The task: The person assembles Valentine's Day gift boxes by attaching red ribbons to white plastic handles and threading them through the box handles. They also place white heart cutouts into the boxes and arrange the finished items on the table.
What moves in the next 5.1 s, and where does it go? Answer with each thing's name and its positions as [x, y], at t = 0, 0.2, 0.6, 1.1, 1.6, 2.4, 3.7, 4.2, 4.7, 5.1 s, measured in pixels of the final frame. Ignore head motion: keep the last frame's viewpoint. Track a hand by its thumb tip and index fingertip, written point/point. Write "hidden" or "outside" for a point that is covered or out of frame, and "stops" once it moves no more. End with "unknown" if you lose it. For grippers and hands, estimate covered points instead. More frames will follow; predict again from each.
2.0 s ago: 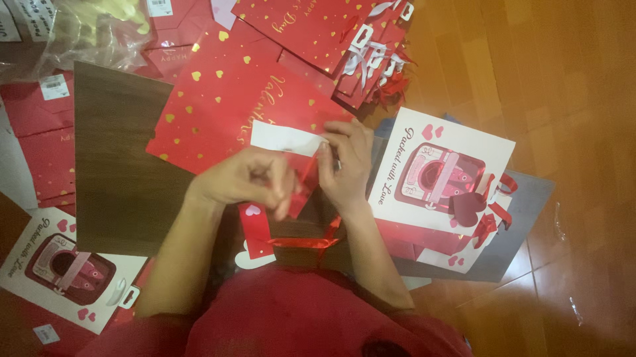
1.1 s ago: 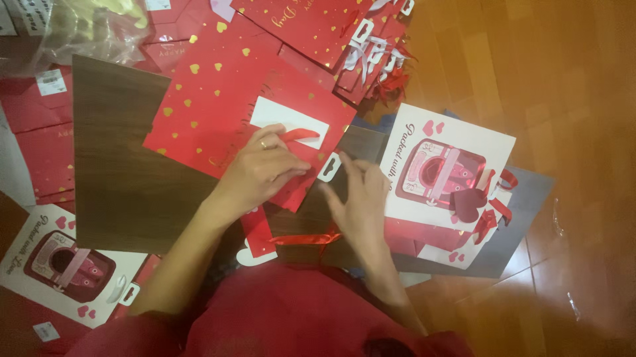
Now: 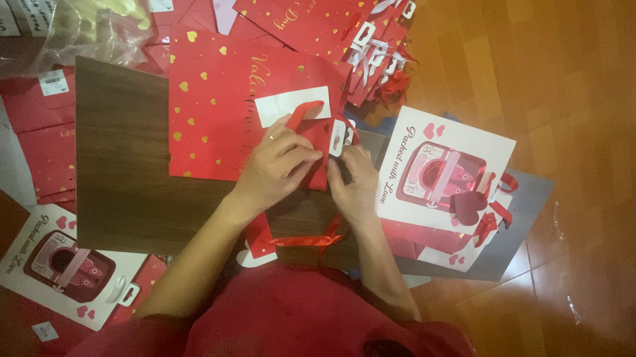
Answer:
red Valentine's gift bag with gold hearts: [256, 111] [258, 111] [256, 111] [257, 112] [266, 112] [267, 109] [263, 110] [264, 114] [292, 139] [345, 159]
red satin ribbon: [303, 111] [303, 111] [306, 114] [338, 181] [357, 172] [357, 168] [298, 193] [343, 181] [339, 223] [386, 243]
red and white rectangular gift tag: [292, 107] [292, 108] [287, 108] [293, 112] [312, 143] [324, 172] hidden hidden hidden hidden
left hand: [312, 160]/[314, 156] [315, 164]/[315, 157] [322, 166]/[311, 150] [311, 154]/[301, 132] [310, 151]/[314, 128] [342, 193]/[326, 151] [313, 172]/[313, 141] [313, 182]/[322, 152] [330, 213]/[334, 191] [300, 186]/[307, 180]
right hand: [331, 163]/[333, 152] [328, 162]/[332, 154] [337, 167]/[334, 162] [349, 186]/[348, 189] [382, 175]/[374, 181] [380, 168]/[373, 174] [312, 191]/[316, 183] [343, 179]/[358, 137] [361, 177]/[361, 175] [403, 209]/[420, 169]

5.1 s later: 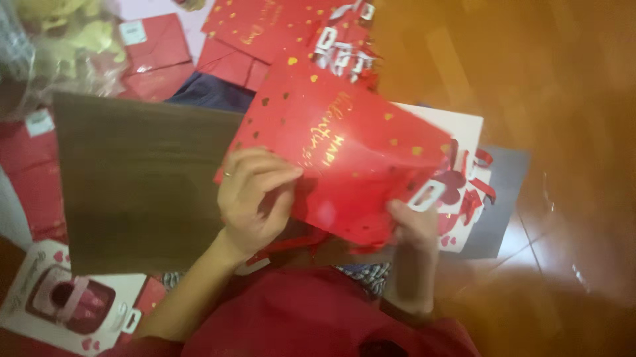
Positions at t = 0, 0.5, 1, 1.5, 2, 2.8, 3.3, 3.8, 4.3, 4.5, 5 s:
red Valentine's gift bag with gold hearts: [336, 154] [326, 163] [278, 176] [267, 188] [245, 224] [284, 160] hidden hidden hidden hidden hidden
white Packed with Love gift bag: [452, 149] [452, 149] [452, 149] [452, 149] [346, 143] [423, 187] hidden hidden hidden hidden hidden
white Packed with Love gift bag: [449, 238] [449, 238] [449, 238] [449, 238] [336, 261] [354, 146] [281, 82] [264, 115] [240, 151] stops
red Valentine's gift bag with gold hearts: [403, 227] [403, 227] [403, 227] [403, 227] [302, 209] [336, 163] hidden hidden hidden hidden hidden
red satin ribbon: [378, 238] [437, 146] [437, 146] [437, 146] hidden hidden hidden hidden hidden hidden hidden
red satin ribbon: [303, 241] [303, 241] [303, 241] [303, 241] [303, 241] [303, 241] [310, 194] [365, 194] [374, 142] [350, 135] [329, 103]
left hand: [292, 177]/[298, 169] [326, 195]/[331, 172] [328, 223]/[329, 171] [330, 205]/[313, 149] [319, 175]/[298, 131] [340, 151]/[351, 133] [305, 153]/[330, 123] [340, 150]/[352, 137] [362, 146]/[377, 121] [345, 139]/[355, 121] [325, 96]/[333, 81]
right hand: [393, 204]/[409, 166] [399, 163]/[407, 138] [350, 151]/[373, 120] [368, 161]/[391, 128] [345, 183]/[349, 157] [381, 150]/[388, 114] [346, 180]/[350, 158] [372, 189]/[366, 182] [397, 121]/[388, 117] [360, 133]/[364, 119] [347, 114]/[337, 94]

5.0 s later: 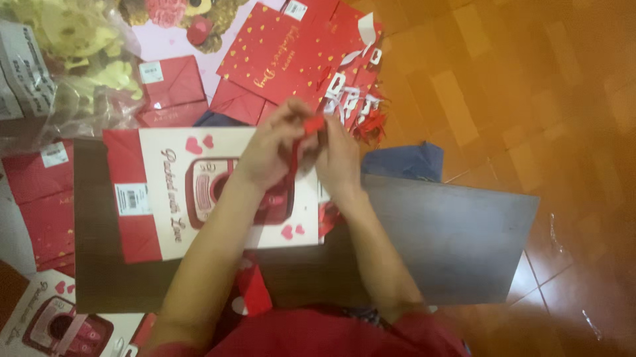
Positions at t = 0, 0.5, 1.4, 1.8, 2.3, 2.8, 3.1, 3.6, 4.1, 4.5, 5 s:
white Packed with Love gift bag: [217, 192] [217, 192] [217, 192] [217, 192] [217, 192] [217, 192] [217, 192] [217, 192] [217, 192] [217, 192] [214, 177]
red satin ribbon: [306, 134] [317, 123] [317, 140] [318, 145] [331, 149] [335, 155] [336, 147] [364, 129] [327, 146] [320, 159] hidden
red and white rectangular gift tag: [253, 286] [253, 286] [265, 299] [260, 285] [278, 225] [300, 152] [296, 133] [277, 150] [260, 167] [257, 170] [252, 171]
dark red heart tag with white back: [240, 305] [240, 305] [264, 297] [273, 294] [290, 227] [312, 140] [310, 125] [288, 143] [285, 152] [279, 152] [275, 153]
left hand: [300, 128]/[307, 113] [316, 124]/[315, 106] [257, 293]/[276, 256] [253, 303]/[270, 280] [292, 266]/[299, 253] [310, 139]/[318, 118] [306, 129]/[313, 92] [285, 149]/[299, 119] [278, 145]/[282, 124] [272, 154]/[274, 136] [269, 154]/[285, 129]
right hand: [327, 140]/[316, 123] [314, 169]/[301, 164] [298, 174]/[299, 173] [302, 172]/[302, 172] [358, 152]/[361, 148] [340, 132]/[340, 128] [342, 135]/[343, 132] [380, 137]/[381, 134] [329, 153]/[331, 149] [323, 167]/[322, 161] [310, 172]/[315, 166]

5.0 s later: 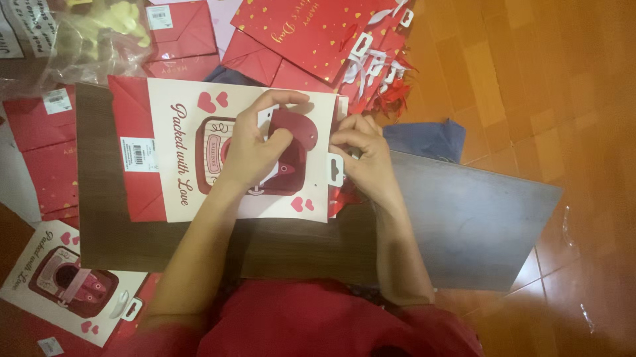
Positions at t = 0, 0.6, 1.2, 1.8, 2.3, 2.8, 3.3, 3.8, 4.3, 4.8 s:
red and white rectangular gift tag: [266, 149] [268, 150] [264, 149] [274, 154] [272, 152] [277, 155] [276, 154] [285, 143] [288, 134] [291, 132]
dark red heart tag with white back: [294, 130] [300, 136] [291, 137] [302, 139] [303, 137] [308, 147] [311, 136] [314, 124] [316, 123] [318, 119]
left hand: [284, 131]/[303, 103] [285, 142]/[308, 118] [283, 139]/[299, 122] [299, 135]/[311, 121] [293, 123]/[308, 109] [299, 144]/[314, 114] [308, 132]/[303, 120] [316, 136]/[308, 122] [315, 134]/[307, 117] [308, 127]/[306, 112]
right hand: [326, 153]/[331, 146] [324, 159]/[331, 146] [321, 158]/[329, 145] [336, 149]/[339, 143] [333, 145]/[337, 141] [332, 145]/[339, 139] [331, 144]/[339, 138] [336, 137]/[336, 138] [332, 144]/[347, 119] [322, 145]/[326, 134]

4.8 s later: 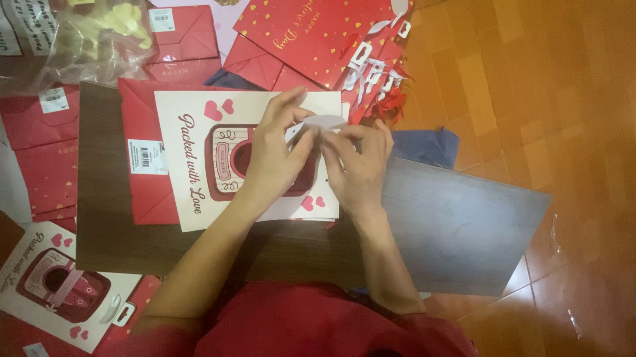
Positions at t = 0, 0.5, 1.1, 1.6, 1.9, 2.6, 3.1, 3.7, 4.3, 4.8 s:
red satin ribbon: hidden [366, 184] [315, 179] [315, 176] [312, 179] [317, 186] [320, 184] stops
dark red heart tag with white back: [324, 123] [321, 123] [307, 154] stops
left hand: [312, 131]/[309, 116] [313, 132]/[312, 125] [317, 203]/[315, 174] [318, 180]/[317, 166] [323, 187]/[328, 177] [314, 189]/[319, 178] [309, 185]/[306, 186] [306, 181]/[305, 178] [316, 187]/[316, 174] [313, 186]/[314, 175]
right hand: [324, 148]/[329, 137] [398, 225]/[400, 222] [357, 176]/[361, 172] [342, 181]/[343, 178] [337, 185]/[336, 180] [348, 189]/[349, 176] [342, 193]/[341, 178] stops

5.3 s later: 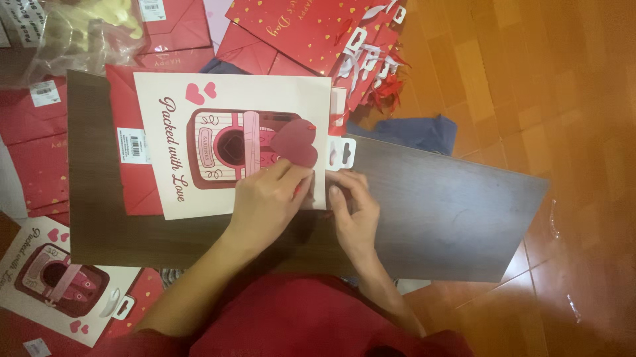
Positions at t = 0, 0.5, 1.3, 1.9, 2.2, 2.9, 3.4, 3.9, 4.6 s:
white Packed with Love gift bag: [221, 143] [221, 143] [232, 140] [231, 138] [231, 136] [395, 221] [405, 220] stops
red Valentine's gift bag with gold hearts: hidden hidden hidden hidden hidden [209, 141] [213, 142] [208, 144] [253, 131]
red satin ribbon: [301, 186] [303, 189] [364, 171] [363, 166] [367, 154] [472, 174] [483, 179] stops
dark red heart tag with white back: [295, 143] [295, 143] [311, 153] [334, 157] [329, 163] [456, 199] [458, 209] stops
left hand: [307, 178]/[304, 174] [309, 176]/[309, 171] [275, 147]/[281, 142] [304, 160]/[305, 151] [306, 164]/[308, 153] [310, 156]/[313, 140] [309, 161]/[300, 111] [306, 159]/[300, 115] [339, 155]/[326, 96]
right hand: [334, 189]/[330, 174] [327, 184]/[322, 169] [397, 167]/[396, 166] [373, 167]/[368, 151] [353, 179]/[351, 170] [482, 189]/[489, 176] [328, 145]/[324, 133] [312, 137]/[314, 131] [345, 142]/[343, 138]

